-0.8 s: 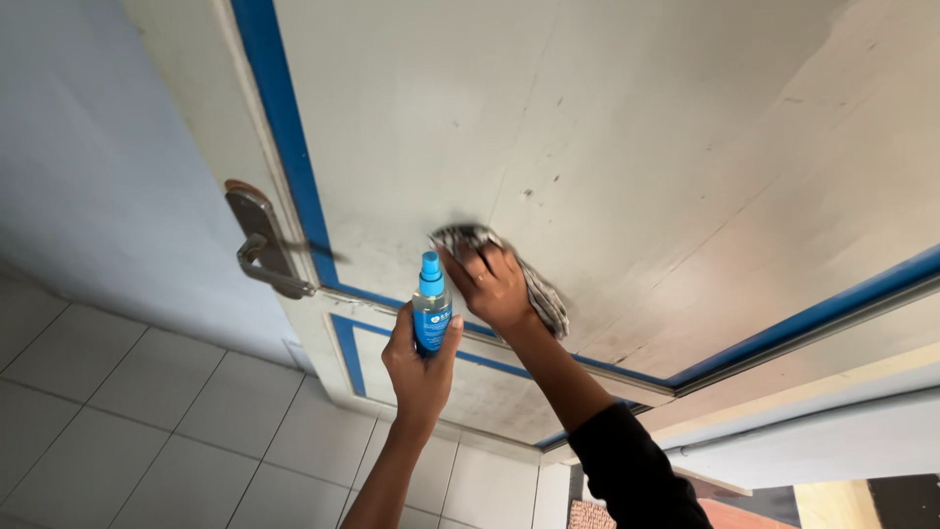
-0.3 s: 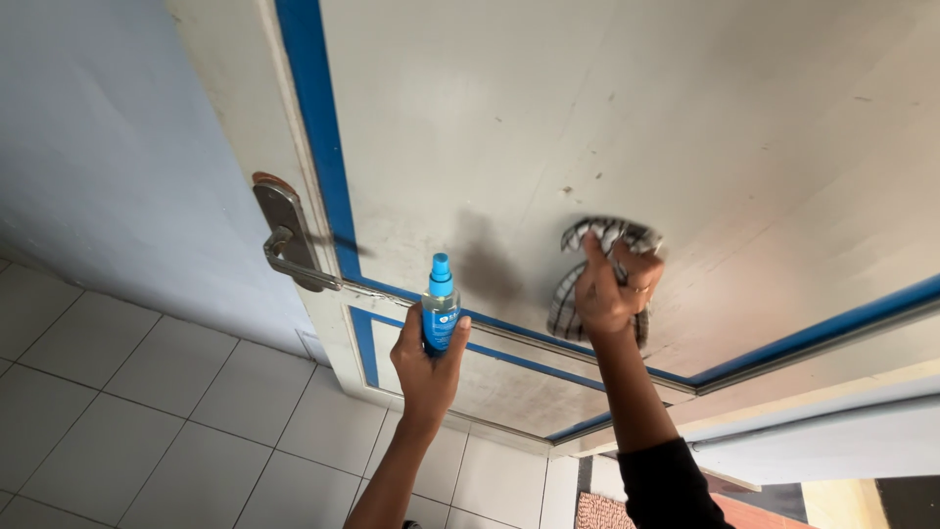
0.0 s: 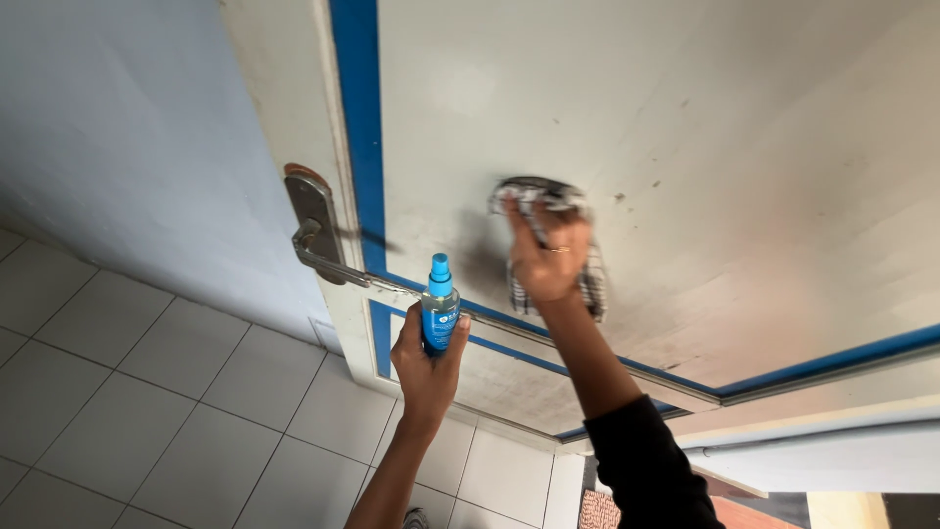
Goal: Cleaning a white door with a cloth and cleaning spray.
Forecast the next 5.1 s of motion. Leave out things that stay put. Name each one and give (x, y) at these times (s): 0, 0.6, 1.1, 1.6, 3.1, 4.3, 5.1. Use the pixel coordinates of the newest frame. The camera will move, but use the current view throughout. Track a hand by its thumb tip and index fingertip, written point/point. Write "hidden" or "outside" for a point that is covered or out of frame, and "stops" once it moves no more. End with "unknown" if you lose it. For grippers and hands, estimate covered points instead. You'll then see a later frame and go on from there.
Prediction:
blue spray bottle: (439, 309) (349, 312) (391, 326) (392, 334) (392, 325) (393, 333) (397, 333)
black and white checkered cloth: (549, 235) (432, 274) (539, 320) (482, 290) (480, 248) (452, 201) (478, 308)
left hand: (465, 318)/(446, 308) (374, 320)/(353, 310) (413, 340)/(395, 327) (414, 344)/(388, 325) (413, 333)/(387, 313) (415, 341)/(390, 323) (419, 342)/(393, 321)
right hand: (517, 208)/(511, 199) (385, 272)/(370, 257) (501, 308)/(494, 300) (441, 283)/(430, 268) (440, 231)/(427, 218) (399, 181)/(389, 169) (434, 311)/(419, 290)

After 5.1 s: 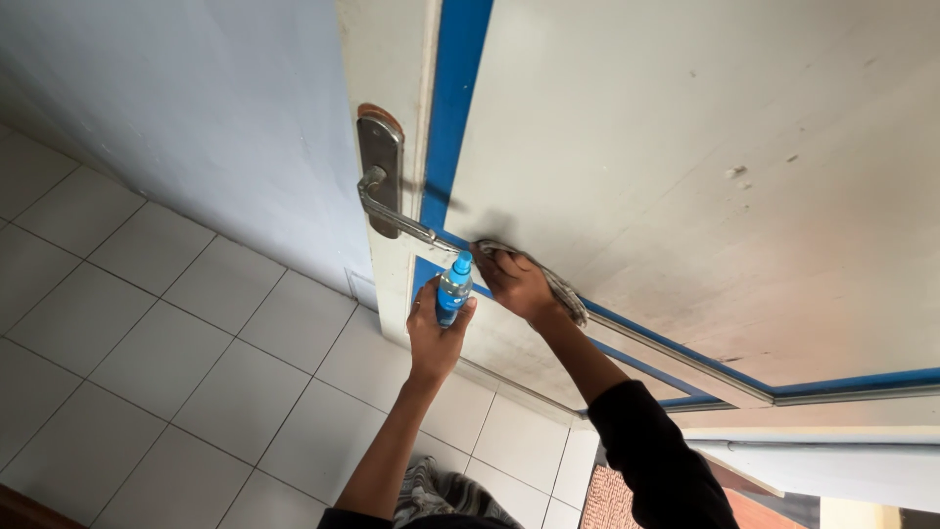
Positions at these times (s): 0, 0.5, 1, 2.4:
blue spray bottle: (454, 289) (489, 295) (496, 289) (554, 292)
black and white checkered cloth: (532, 275) (673, 260) (572, 279) (715, 304)
left hand: (475, 301)/(450, 278) (509, 306)/(486, 284) (517, 301)/(495, 276) (567, 310)/(560, 278)
right hand: (487, 273)/(475, 251) (681, 250)/(659, 227) (541, 268)/(543, 250) (767, 303)/(809, 295)

